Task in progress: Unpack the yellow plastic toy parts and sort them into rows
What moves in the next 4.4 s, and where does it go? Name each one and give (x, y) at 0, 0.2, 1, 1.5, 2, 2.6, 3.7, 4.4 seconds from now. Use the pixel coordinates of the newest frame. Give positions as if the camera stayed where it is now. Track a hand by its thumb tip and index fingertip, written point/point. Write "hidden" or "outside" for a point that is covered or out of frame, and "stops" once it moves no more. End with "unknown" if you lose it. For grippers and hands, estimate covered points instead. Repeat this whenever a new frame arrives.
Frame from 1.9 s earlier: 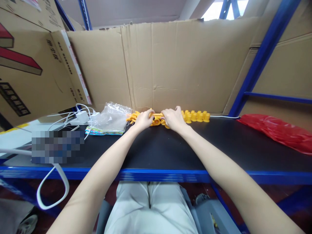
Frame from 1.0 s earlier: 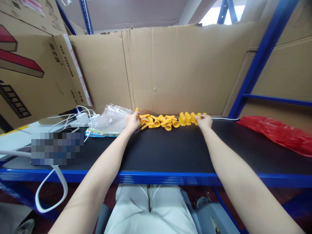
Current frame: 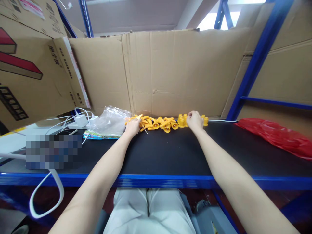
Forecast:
yellow plastic corkscrew sleeve: hidden hidden hidden (155, 119) (159, 121) (161, 120) (160, 121) (192, 110)
left hand: (137, 124)/(141, 121) (141, 124)/(143, 122) (145, 125)/(143, 119) (145, 120)/(146, 113) (149, 122)/(148, 120) (152, 122)/(150, 123) (153, 125)/(151, 127) (148, 121)/(148, 121)
right hand: (190, 116)/(188, 116) (178, 116)/(176, 115) (160, 127)/(156, 126) (158, 123)/(152, 123) (159, 123)/(159, 122) (163, 118)/(160, 120) (162, 122)/(160, 122) (189, 110)/(191, 108)

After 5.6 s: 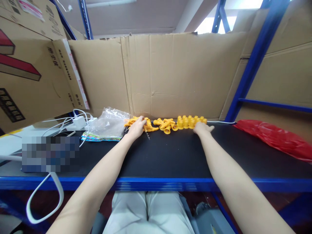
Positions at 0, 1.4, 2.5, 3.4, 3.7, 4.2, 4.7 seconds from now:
yellow plastic corkscrew sleeve: hidden hidden (161, 110) (162, 124) (159, 123) (158, 123) (160, 122)
yellow T-handle corkscrew: hidden hidden (160, 120) (150, 123) (148, 123) (147, 124) (145, 124)
right hand: (195, 128)/(195, 128) (151, 122)/(150, 122) (156, 113)/(159, 111) (159, 127)/(160, 127) (161, 125)/(159, 122) (159, 125)/(159, 122) (164, 124)/(162, 121)

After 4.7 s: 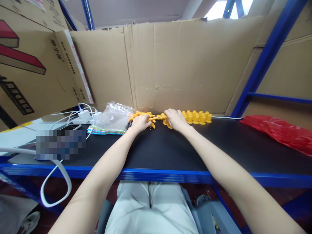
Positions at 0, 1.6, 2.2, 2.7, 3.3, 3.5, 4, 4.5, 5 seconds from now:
yellow plastic corkscrew sleeve: (164, 116) (211, 119) stops
yellow plastic corkscrew sleeve: hidden hidden hidden (160, 117) (163, 118) (161, 113) (147, 107) (155, 112) (162, 117)
yellow T-handle corkscrew: hidden hidden hidden hidden hidden (168, 117) (156, 114) (153, 115) (151, 116)
left hand: (150, 122)/(149, 118) (148, 122)/(146, 116) (148, 120)/(146, 115) (152, 123)/(149, 116) (154, 127)/(153, 123) (154, 121)/(155, 121) (157, 113)/(158, 117) unknown
right hand: (168, 119)/(165, 116) (210, 122)/(215, 119) (208, 113)/(208, 111) (168, 122)/(166, 116) (169, 121)/(165, 119) (168, 117)/(163, 115) (161, 120)/(153, 113) (164, 115)/(160, 110) (162, 118)/(162, 116)

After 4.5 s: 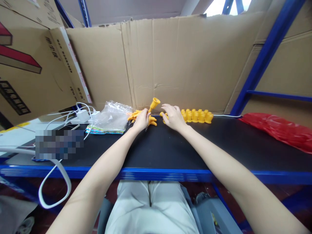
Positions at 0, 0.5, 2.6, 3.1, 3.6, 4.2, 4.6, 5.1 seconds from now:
yellow plastic corkscrew sleeve: (154, 111) (161, 116) hidden (194, 123) (187, 120) (186, 120) (186, 120) hidden
yellow T-handle corkscrew: (152, 114) (150, 115) (141, 113) (144, 111) hidden hidden hidden hidden

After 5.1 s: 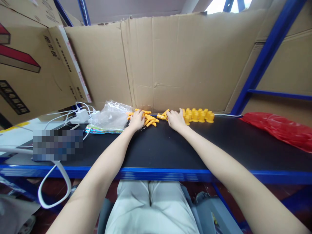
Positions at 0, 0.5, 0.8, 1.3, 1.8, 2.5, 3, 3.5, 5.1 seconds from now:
yellow plastic corkscrew sleeve: (172, 115) (170, 108) (167, 106) (161, 115) (161, 116) (162, 115) (161, 116) (158, 115) (193, 117)
yellow T-handle corkscrew: (167, 112) (160, 102) (155, 101) (147, 112) (148, 113) (150, 119) (148, 119) (146, 120) (142, 116)
left hand: (144, 117)/(145, 114) (151, 122)/(150, 115) (151, 118)/(151, 111) (148, 114)/(149, 112) (148, 116)/(149, 114) (153, 121)/(152, 124) (152, 122)/(151, 123) (152, 122)/(148, 123) (146, 120)/(148, 113)
right hand: (169, 117)/(167, 115) (174, 109)/(170, 107) (173, 108)/(167, 107) (165, 116)/(159, 115) (161, 115)/(159, 117) (164, 114)/(161, 115) (160, 119)/(161, 118) (160, 114)/(158, 115) (193, 113)/(194, 112)

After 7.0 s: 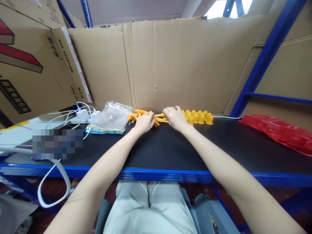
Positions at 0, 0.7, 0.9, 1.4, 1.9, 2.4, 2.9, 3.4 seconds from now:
yellow plastic corkscrew sleeve: (164, 115) (167, 115) (181, 106) (201, 121) (198, 121) hidden hidden hidden
yellow T-handle corkscrew: (153, 116) (154, 118) (150, 114) (142, 112) stops
yellow corkscrew with sleeve: hidden hidden (172, 119) (172, 119) (172, 119) (172, 119) (171, 118) (171, 111)
left hand: (154, 118)/(153, 116) (156, 119)/(154, 119) (150, 117)/(148, 116) (142, 116)/(145, 114) (148, 117)/(145, 111) (150, 119)/(147, 113) (151, 118)/(149, 113) (154, 123)/(154, 120)
right hand: (167, 115)/(164, 115) (172, 114)/(167, 113) (181, 108)/(180, 106) (199, 119)/(202, 117) (200, 115)/(200, 114) (177, 117)/(177, 116) (179, 120)/(176, 119) (179, 113)/(176, 112)

